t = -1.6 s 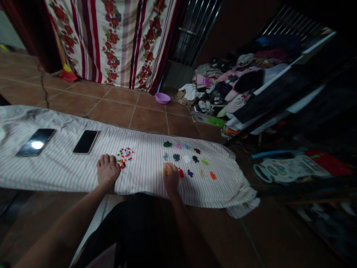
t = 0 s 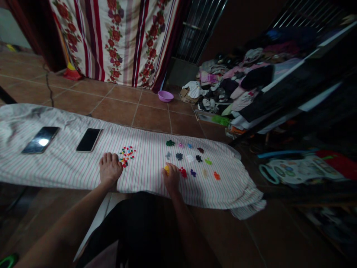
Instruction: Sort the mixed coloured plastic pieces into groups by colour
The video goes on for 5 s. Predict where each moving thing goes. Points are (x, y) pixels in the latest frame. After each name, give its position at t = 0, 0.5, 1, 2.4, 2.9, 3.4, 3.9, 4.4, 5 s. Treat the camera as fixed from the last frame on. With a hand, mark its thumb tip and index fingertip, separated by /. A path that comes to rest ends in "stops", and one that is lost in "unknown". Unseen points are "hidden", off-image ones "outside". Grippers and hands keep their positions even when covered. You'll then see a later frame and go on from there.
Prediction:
orange plastic piece: hidden hidden hidden (129, 157) (129, 158) (141, 160) (183, 171) (216, 185) (219, 180)
right hand: (164, 169)/(165, 164) (168, 167)/(168, 163) (171, 167)/(170, 163) (131, 160)/(127, 156) (129, 159)/(128, 157) (142, 162)/(139, 159) (185, 173)/(181, 170) (217, 185)/(214, 181) (222, 182)/(219, 179)

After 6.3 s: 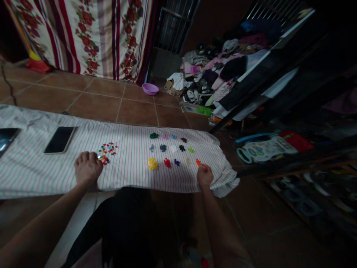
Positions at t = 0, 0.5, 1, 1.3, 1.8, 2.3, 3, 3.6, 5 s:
red plastic piece: hidden hidden (112, 153) (112, 153) (124, 157) (155, 158) (172, 159) (171, 162) (167, 157)
right hand: (201, 167)/(201, 164) (167, 155)/(166, 152) (117, 156)/(113, 152) (115, 154)/(113, 153) (125, 159)/(123, 158) (155, 158)/(153, 157) (173, 161)/(170, 159) (172, 163)/(169, 161) (170, 157)/(166, 157)

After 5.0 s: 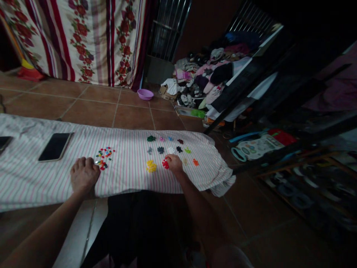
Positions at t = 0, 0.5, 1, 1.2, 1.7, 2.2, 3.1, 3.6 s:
right hand: (169, 159)/(165, 159) (169, 158)/(165, 159) (169, 159)/(164, 160) (169, 159)/(164, 160) (171, 159)/(167, 159) (171, 159)/(167, 159) (114, 156)/(109, 154) (110, 153)/(108, 154)

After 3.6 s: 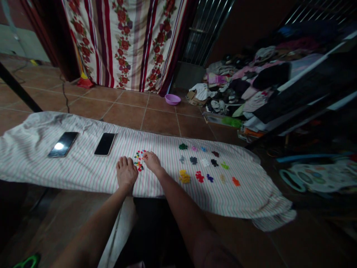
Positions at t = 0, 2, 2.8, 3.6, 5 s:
red plastic piece: (144, 153) (180, 178) (204, 182) (201, 178) hidden
right hand: (144, 158)/(142, 158) (181, 178)/(178, 175) (206, 186)/(203, 180) (204, 184)/(200, 177) (151, 157)/(150, 154)

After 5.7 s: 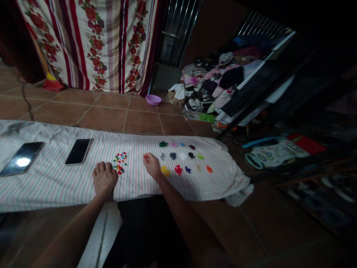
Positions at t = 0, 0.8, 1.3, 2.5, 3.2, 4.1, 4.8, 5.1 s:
red plastic piece: (145, 157) (183, 174) (181, 172) (181, 172) hidden hidden hidden hidden
coral pink plastic piece: hidden hidden hidden hidden hidden (128, 154) (154, 148) (168, 144)
right hand: (145, 159)/(142, 157) (183, 175)/(181, 173) (183, 175)/(179, 172) (182, 175)/(182, 173) (139, 167)/(133, 165) (129, 157)/(126, 156) (155, 150)/(152, 148) (168, 147)/(166, 144)

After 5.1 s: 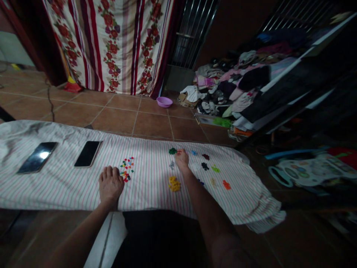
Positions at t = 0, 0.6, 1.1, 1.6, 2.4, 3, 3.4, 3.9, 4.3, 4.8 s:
dark green plastic piece: hidden hidden hidden hidden hidden hidden (130, 158) (172, 149) (177, 148) (177, 148)
right hand: (178, 155)/(176, 152) (179, 152)/(177, 150) (179, 153)/(176, 151) (159, 153)/(156, 151) (122, 165)/(120, 167) (125, 164)/(123, 163) (132, 162)/(128, 161) (173, 150)/(170, 148) (179, 150)/(174, 148) (179, 151)/(174, 148)

